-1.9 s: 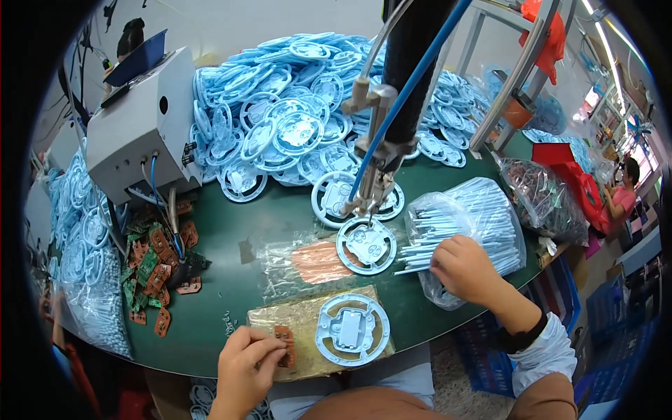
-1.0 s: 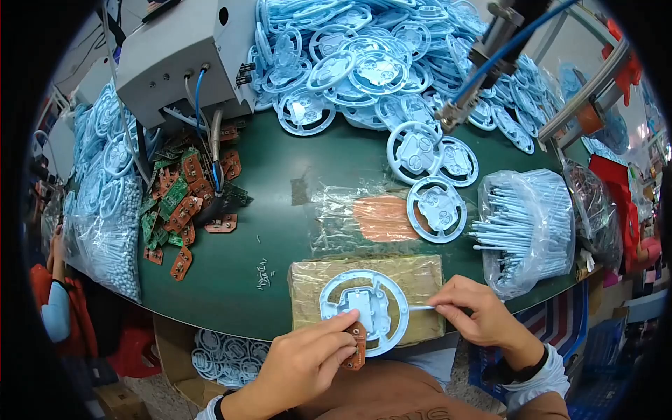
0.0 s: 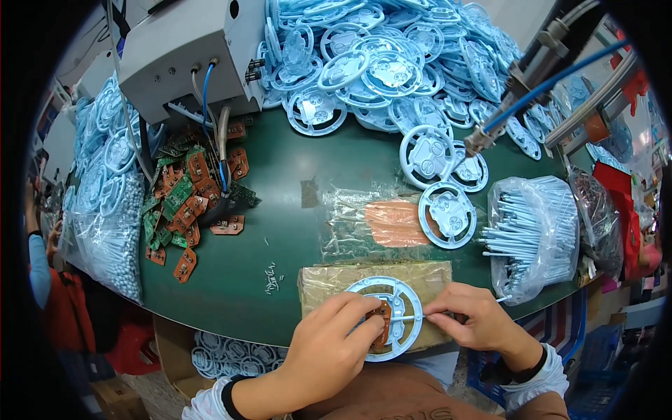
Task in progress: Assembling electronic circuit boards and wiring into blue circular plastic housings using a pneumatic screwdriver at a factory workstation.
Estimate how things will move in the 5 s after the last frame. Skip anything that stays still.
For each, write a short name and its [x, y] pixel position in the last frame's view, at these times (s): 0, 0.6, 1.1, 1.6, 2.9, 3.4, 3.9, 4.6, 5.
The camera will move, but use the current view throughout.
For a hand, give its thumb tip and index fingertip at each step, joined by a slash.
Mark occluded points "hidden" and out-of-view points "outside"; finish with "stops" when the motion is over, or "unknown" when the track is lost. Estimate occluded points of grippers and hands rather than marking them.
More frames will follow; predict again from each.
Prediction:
blue circular housing base: [380, 318] [379, 319] [381, 317] [388, 314] stops
brown circuit board: [379, 322] [379, 318] [381, 316] hidden [389, 307] stops
thin blue plastic rod: [422, 317] [422, 319] [437, 313] stops
black pneumatic screwdriver: [546, 58] [546, 58] [584, 86] [518, 315] [518, 341] [509, 347] [518, 343] [517, 343] [510, 344]
left hand: [371, 335]/[379, 321] [378, 343]/[383, 321] [375, 346]/[395, 320] [384, 345]/[400, 319] [390, 343]/[400, 324] stops
right hand: [432, 321]/[427, 314] [429, 323]/[425, 316] [605, 131]/[594, 87] [636, 296]/[617, 269] [625, 356]/[620, 323] unknown

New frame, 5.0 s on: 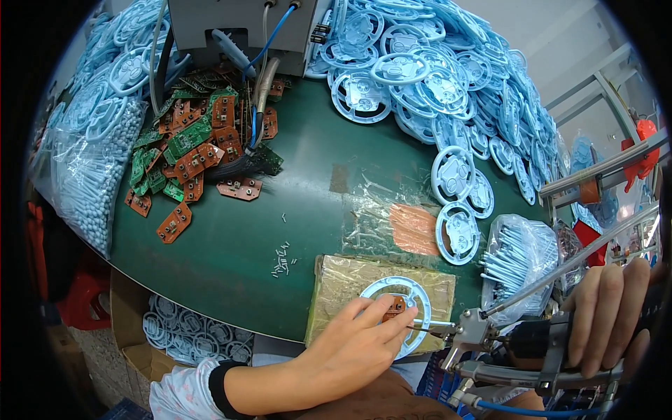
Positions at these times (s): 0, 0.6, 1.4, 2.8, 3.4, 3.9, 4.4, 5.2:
black pneumatic screwdriver: [548, 340] [549, 349] [544, 348] [551, 323] [533, 335] [534, 339] [591, 340] [543, 300]
left hand: [398, 346]/[406, 327] [398, 346]/[407, 327] [392, 346]/[406, 327] [398, 353]/[413, 327] [394, 352]/[406, 328] [393, 357]/[406, 335] [374, 364]/[382, 325] [384, 369]/[387, 331]
right hand: [632, 344]/[622, 330] [617, 365]/[614, 346] [607, 371]/[604, 362] unknown

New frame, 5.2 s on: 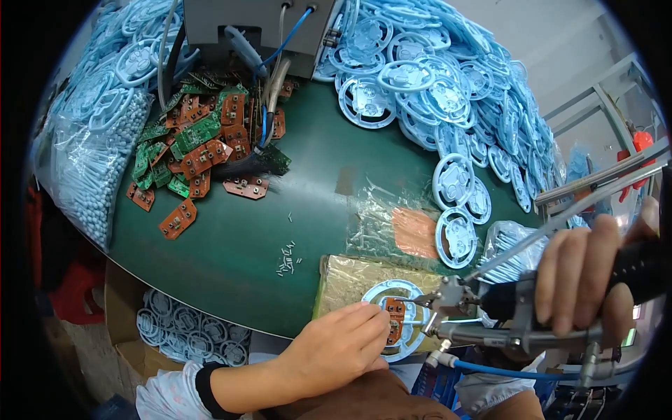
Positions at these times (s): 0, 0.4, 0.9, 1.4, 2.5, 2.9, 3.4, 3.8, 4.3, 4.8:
brown circuit board: [393, 319] [396, 308] [393, 308] [392, 308] [393, 307] [393, 300] [402, 308] stops
black pneumatic screwdriver: [541, 294] [589, 364] [525, 386] [548, 402] [570, 398] [559, 395] [535, 395] [523, 393] [587, 376] [559, 326]
left hand: [384, 368]/[388, 330] [379, 358]/[382, 316] [382, 355]/[386, 316] [379, 352]/[386, 314] [389, 352]/[399, 322] [388, 347]/[394, 332] [378, 353]/[393, 314] [377, 350]/[392, 311] [401, 350]/[406, 323] [391, 355]/[401, 320]

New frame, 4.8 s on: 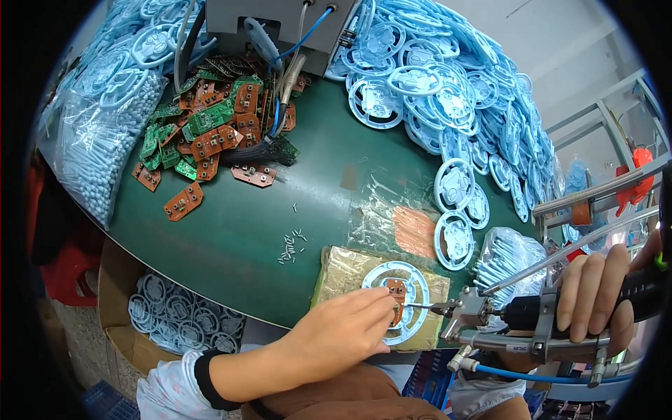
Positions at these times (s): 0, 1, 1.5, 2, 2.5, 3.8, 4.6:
blue circular housing base: [395, 302] [403, 305] [403, 305] [403, 305] [394, 318] [403, 316] [386, 303]
thin blue plastic rod: [428, 306] [428, 306] [428, 306] [446, 301] [460, 296] [498, 247] [282, 351]
black pneumatic screwdriver: [551, 311] [614, 277] [647, 183] [623, 116] stops
blue circular housing cover: [455, 186] [455, 186] [449, 160] [468, 311] [416, 324] [421, 318] hidden
left hand: [384, 349]/[395, 314] [395, 306]/[391, 278] [435, 169]/[421, 160] [414, 343]/[427, 332] [373, 315]/[381, 297] [380, 334]/[373, 303] [354, 332]/[400, 274]

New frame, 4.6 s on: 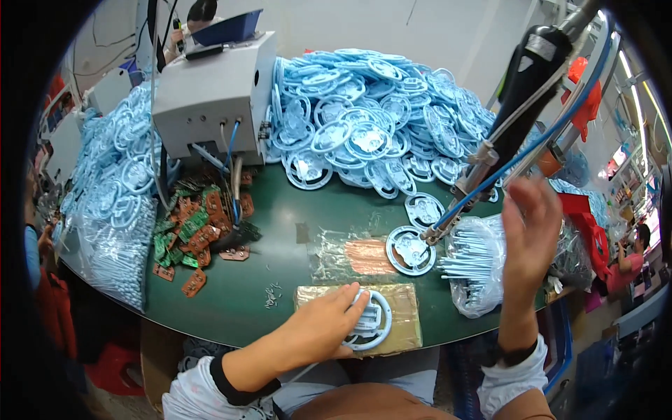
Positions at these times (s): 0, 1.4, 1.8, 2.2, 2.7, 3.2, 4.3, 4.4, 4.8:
blue circular housing base: [362, 319] hidden [358, 317] [359, 320] [361, 316] [344, 327] [354, 330] [350, 328] [344, 326]
thin blue plastic rod: [294, 378] hidden hidden hidden hidden hidden [266, 377] [268, 377] [327, 401]
black pneumatic screwdriver: [522, 103] [504, 345] [412, 346] [420, 338] [429, 329] [525, 295] [487, 273] [471, 277] [440, 266]
right hand: [498, 214]/[521, 181] [620, 318]/[641, 127] [437, 379]/[453, 219] unknown

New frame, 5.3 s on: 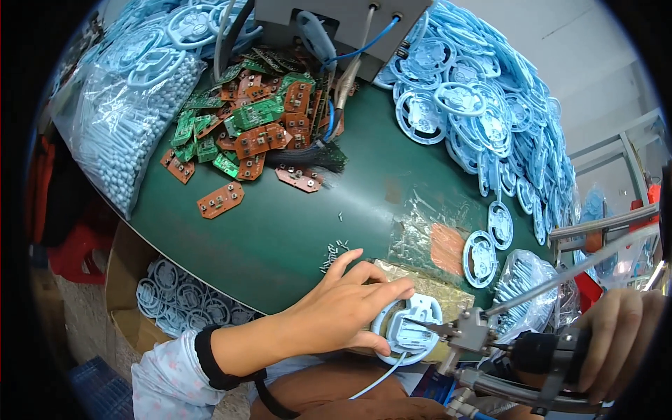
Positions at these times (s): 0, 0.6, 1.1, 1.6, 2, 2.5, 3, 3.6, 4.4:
blue circular housing base: [407, 328] [402, 329] [394, 342] hidden hidden hidden hidden hidden hidden
thin blue plastic rod: [378, 381] [376, 378] [365, 363] hidden hidden hidden hidden hidden hidden
black pneumatic screwdriver: [551, 355] [526, 322] [591, 260] [620, 218] [631, 197] [606, 173] stops
brown circuit board: [220, 199] [220, 199] [220, 199] [235, 192] [383, 310] [394, 316] [388, 316] [380, 311] [428, 346]
blue circular housing cover: [480, 258] [480, 258] [480, 258] [480, 258] [480, 258] [467, 258] [450, 251] stops
blue circular housing base: hidden hidden hidden hidden hidden hidden [476, 169] [449, 327] [440, 324]
left hand: [385, 352]/[412, 284] [386, 352]/[408, 289] [345, 380]/[349, 358] [238, 208]/[232, 195] [367, 327]/[380, 310] [384, 327]/[391, 318] [384, 325]/[391, 320] [372, 316]/[378, 309] [421, 350]/[430, 345]

